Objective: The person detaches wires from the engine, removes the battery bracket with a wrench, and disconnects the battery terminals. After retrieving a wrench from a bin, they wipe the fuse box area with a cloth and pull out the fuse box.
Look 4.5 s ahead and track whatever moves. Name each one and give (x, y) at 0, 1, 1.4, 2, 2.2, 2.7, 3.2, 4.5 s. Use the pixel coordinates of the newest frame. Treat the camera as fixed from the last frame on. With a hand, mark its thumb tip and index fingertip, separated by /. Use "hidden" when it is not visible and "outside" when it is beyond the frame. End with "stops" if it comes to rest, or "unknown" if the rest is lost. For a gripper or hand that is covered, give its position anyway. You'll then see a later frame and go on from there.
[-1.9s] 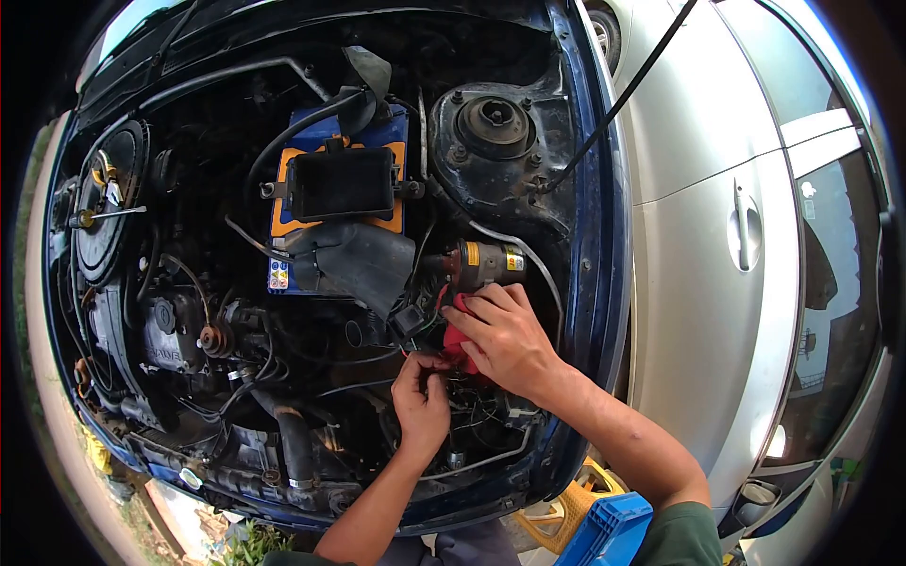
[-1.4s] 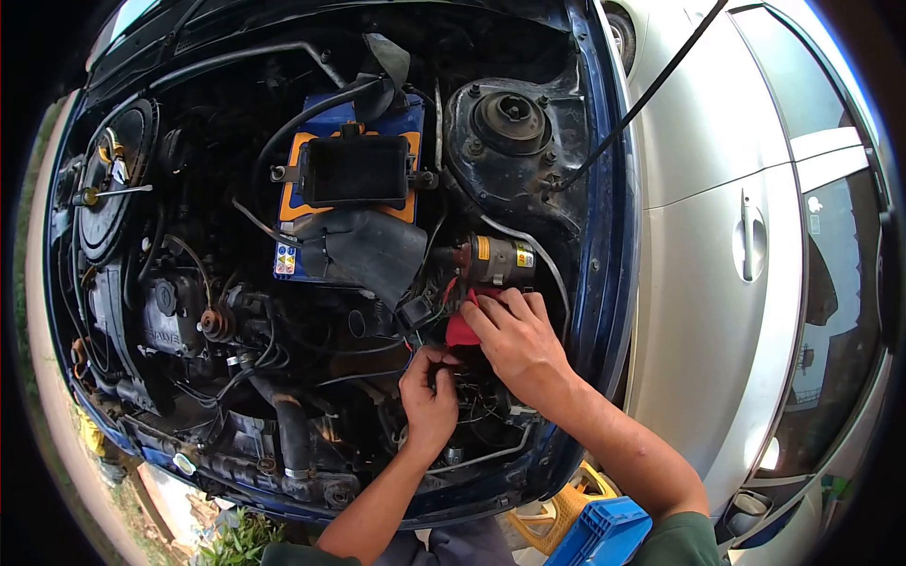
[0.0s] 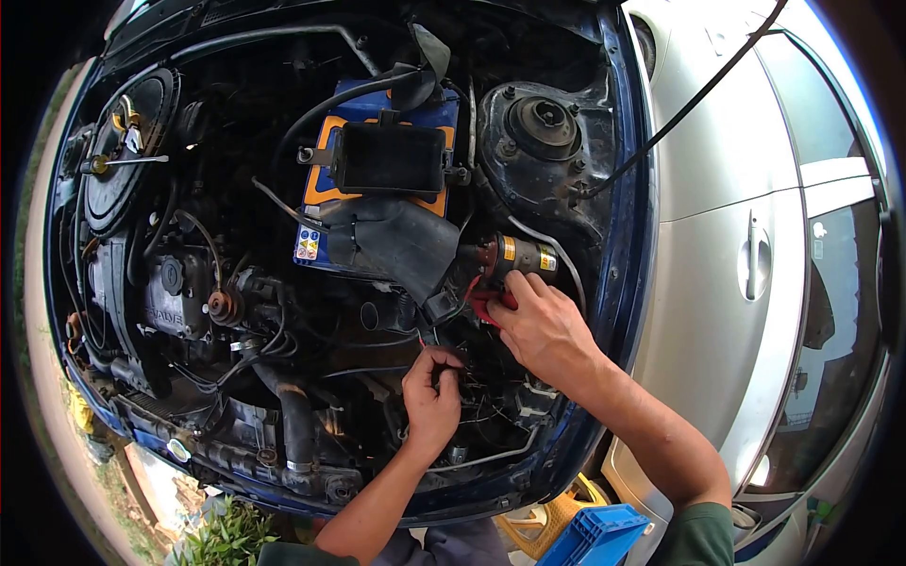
red cloth: (488, 306) (538, 342) (559, 358) (539, 342) (524, 342) (516, 340) (531, 427) (524, 391)
bundle of thin wires: (450, 364) (438, 372) (447, 372) (459, 375) (460, 373) (457, 375) (460, 380) (454, 386)
left hand: (448, 370)/(454, 365) (423, 374)/(430, 371) (431, 377)/(439, 375) (443, 376)/(449, 374) (443, 376)/(450, 375) (440, 379)/(448, 378) (441, 382)/(448, 381) (433, 388)/(440, 388)
right hand: (509, 324)/(498, 310) (530, 329)/(533, 311) (557, 339)/(570, 330) (536, 345)/(540, 317) (515, 354)/(540, 338) (506, 345)/(530, 336) (528, 429)/(533, 419) (526, 382)/(542, 363)

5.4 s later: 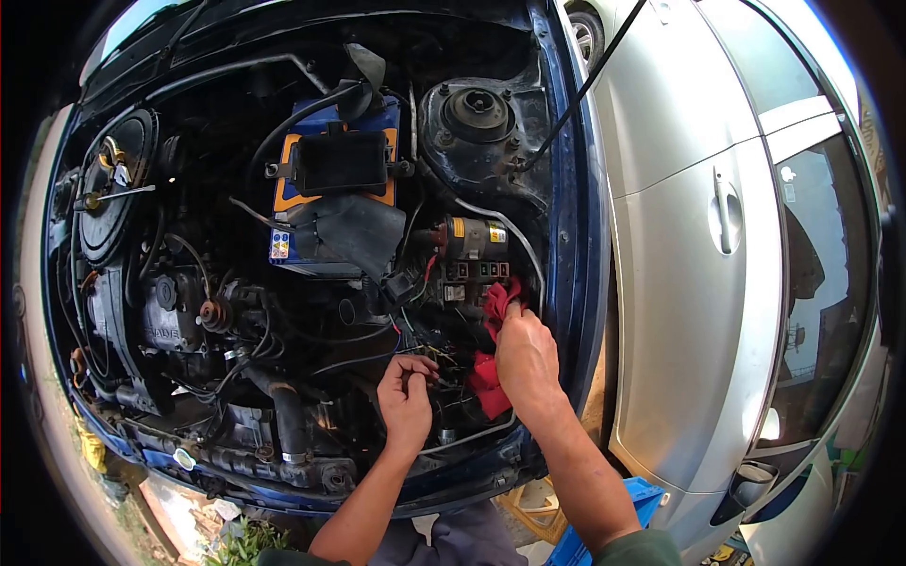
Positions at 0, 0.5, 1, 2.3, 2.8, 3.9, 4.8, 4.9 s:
red cloth: (491, 347) (486, 316) (431, 350) (434, 303) (428, 358) (449, 416) (549, 398) (541, 398)
black plastic fuse box cover: (341, 163) (341, 163) (341, 163) (341, 163) (341, 163) (341, 163) (375, 264) (427, 362)
bundle of thin wires: (435, 365) (422, 365) (410, 364) (397, 377) (394, 384) (436, 388) stops
right hand: (512, 335)/(518, 299) (488, 338)/(500, 301) (438, 365)/(437, 333) (437, 307)/(439, 271) (438, 371)/(435, 342) (453, 406)/(449, 393) (571, 373)/(564, 358) (565, 372)/(558, 360)

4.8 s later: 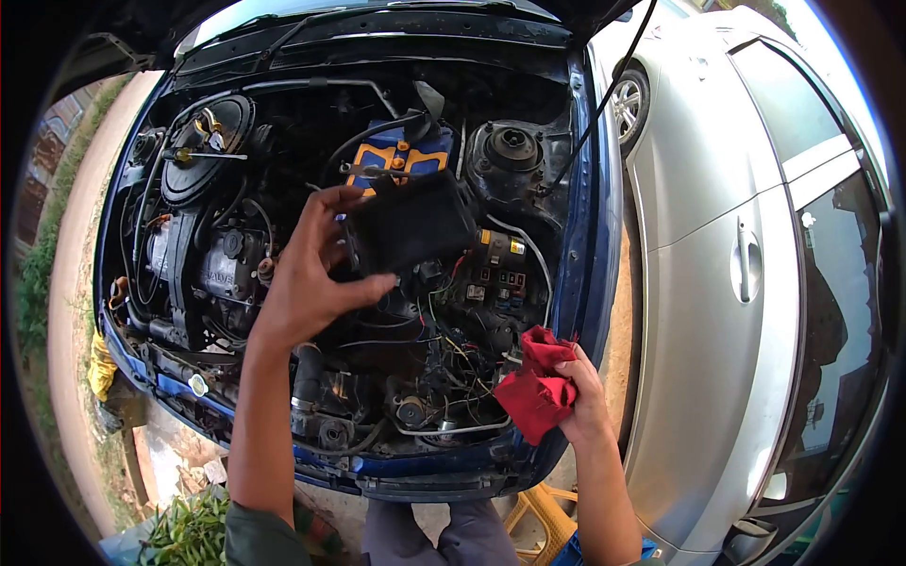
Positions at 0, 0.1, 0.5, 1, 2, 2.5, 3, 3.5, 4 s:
red cloth: (537, 383) (530, 383) (513, 400) (479, 306) (463, 365) (493, 325) (480, 326) (491, 313) (502, 316)
black plastic fuse box cover: (409, 222) (431, 295) (479, 336) (458, 319) (468, 303) (453, 315) (455, 312) (454, 306) (453, 299)
left hand: (397, 282)/(369, 208) (403, 341)/(379, 255) (454, 301)/(497, 306) (450, 291)/(487, 293) (438, 283)/(470, 276) (449, 286)/(471, 301) (453, 284)/(473, 297) (453, 282)/(472, 301) (451, 274)/(453, 290)
right hand: (559, 362)/(555, 350) (554, 361)/(550, 351) (530, 388)/(546, 385) (464, 332)/(474, 307) (465, 350)/(454, 333) (480, 348)/(464, 321) (475, 321)/(474, 301) (482, 351)/(463, 330) (467, 351)/(448, 313)

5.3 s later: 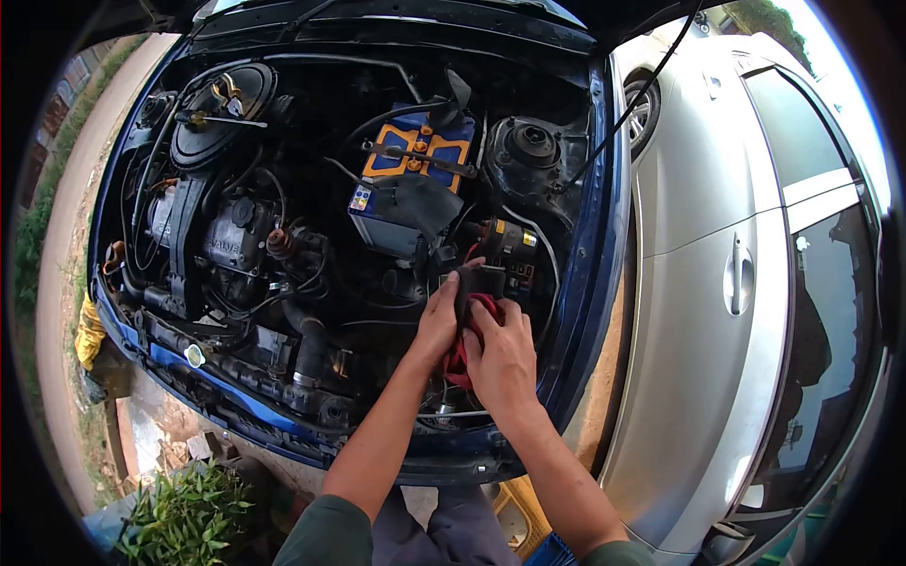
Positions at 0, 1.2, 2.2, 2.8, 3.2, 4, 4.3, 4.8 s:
red cloth: (467, 340) (470, 359) (466, 379) (480, 354) (466, 372) (547, 359) (567, 301) (526, 105)
black plastic fuse box cover: (481, 290) (478, 293) (473, 305) (479, 308) (480, 300) (479, 288) (446, 289) (428, 288)
left hand: (452, 271)/(483, 262) (467, 271)/(489, 275) (461, 292)/(483, 286) (467, 290)/(489, 287) (469, 278)/(493, 272) (468, 263)/(490, 258) (421, 255)/(462, 248) (399, 255)/(445, 251)
right hand: (469, 330)/(474, 310) (488, 303)/(487, 289) (487, 311)/(486, 297) (488, 308)/(494, 290) (488, 337)/(486, 320) (506, 341)/(503, 338) (595, 270)/(586, 252) (558, 93)/(561, 64)

